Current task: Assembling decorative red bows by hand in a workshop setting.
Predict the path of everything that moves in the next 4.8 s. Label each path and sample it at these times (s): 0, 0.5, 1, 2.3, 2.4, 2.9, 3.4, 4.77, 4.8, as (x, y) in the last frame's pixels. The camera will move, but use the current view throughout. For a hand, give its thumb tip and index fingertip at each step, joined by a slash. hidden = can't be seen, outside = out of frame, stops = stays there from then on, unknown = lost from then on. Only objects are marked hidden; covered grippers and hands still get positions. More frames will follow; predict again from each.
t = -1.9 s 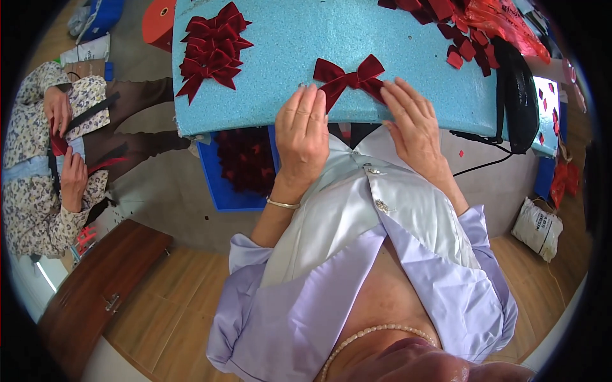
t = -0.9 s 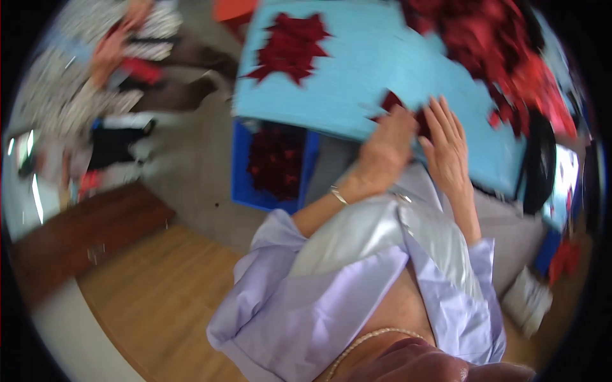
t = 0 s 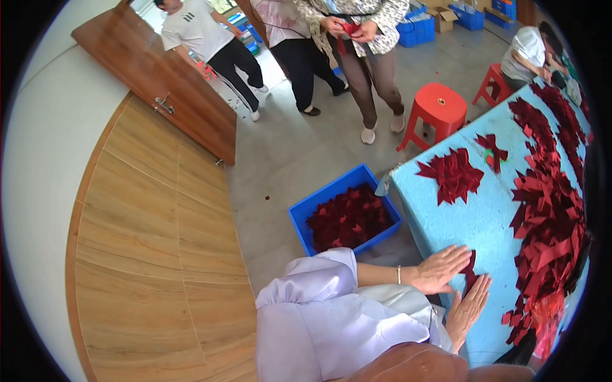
dark red velvet bow: (470, 270) (470, 270) (470, 270) (468, 274) (468, 272) (433, 186) (445, 183) stops
left hand: (450, 293)/(469, 258) (444, 253)/(456, 238) (443, 277)/(463, 255) (461, 285)/(471, 280) (461, 281)/(466, 278) (430, 192)/(437, 192) (429, 174)/(433, 156) (449, 200)/(450, 168) (449, 201)/(451, 169)
right hand: (459, 290)/(484, 275) (461, 313)/(486, 300) (458, 311)/(484, 298) (460, 307)/(478, 293) (461, 308)/(478, 294) unknown

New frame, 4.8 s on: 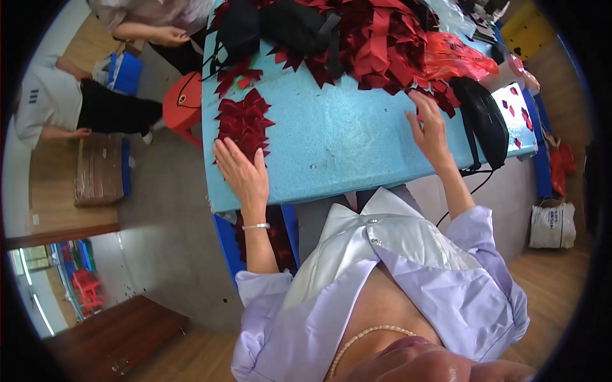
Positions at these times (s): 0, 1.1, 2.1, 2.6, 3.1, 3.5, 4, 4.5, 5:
long red ribbon strip: hidden (410, 87) (318, 140) (340, 162) (346, 161) (346, 161) (344, 166) (345, 157) (345, 158)
left hand: (260, 150)/(226, 139) (391, 121)/(386, 108) (204, 180)/(210, 174) (285, 171)/(269, 151) (309, 173)/(285, 152) (311, 169)/(301, 166) (310, 174)/(309, 172) (316, 166)/(304, 156) (308, 161)/(305, 146)
right hand: (409, 114)/(410, 96) (422, 90)/(421, 82) (419, 100)/(412, 91) (365, 154)/(359, 146) (322, 154)/(318, 153) (317, 157)/(313, 150) (321, 156)/(294, 148) (329, 154)/(319, 147) (345, 161)/(333, 157)

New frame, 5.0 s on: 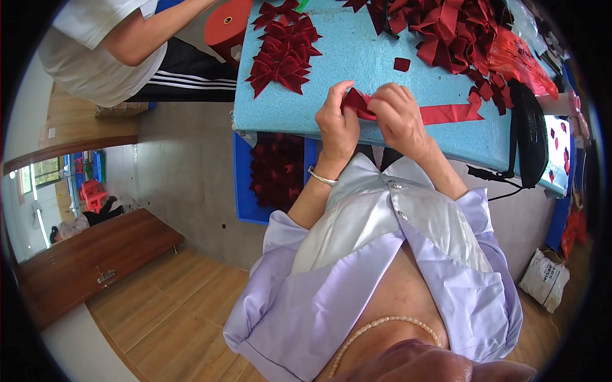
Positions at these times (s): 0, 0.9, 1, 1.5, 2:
long red ribbon strip: (387, 111) (401, 112) (401, 111) (400, 112) (408, 122)
left hand: (348, 103)/(348, 86) (363, 92)/(385, 75) (363, 91)/(387, 77) (362, 85)/(377, 66) (376, 98)/(395, 74)
right hand: (387, 114)/(376, 105) (390, 106)/(390, 92) (390, 108)/(390, 92) (393, 118)/(392, 93) (400, 124)/(389, 96)

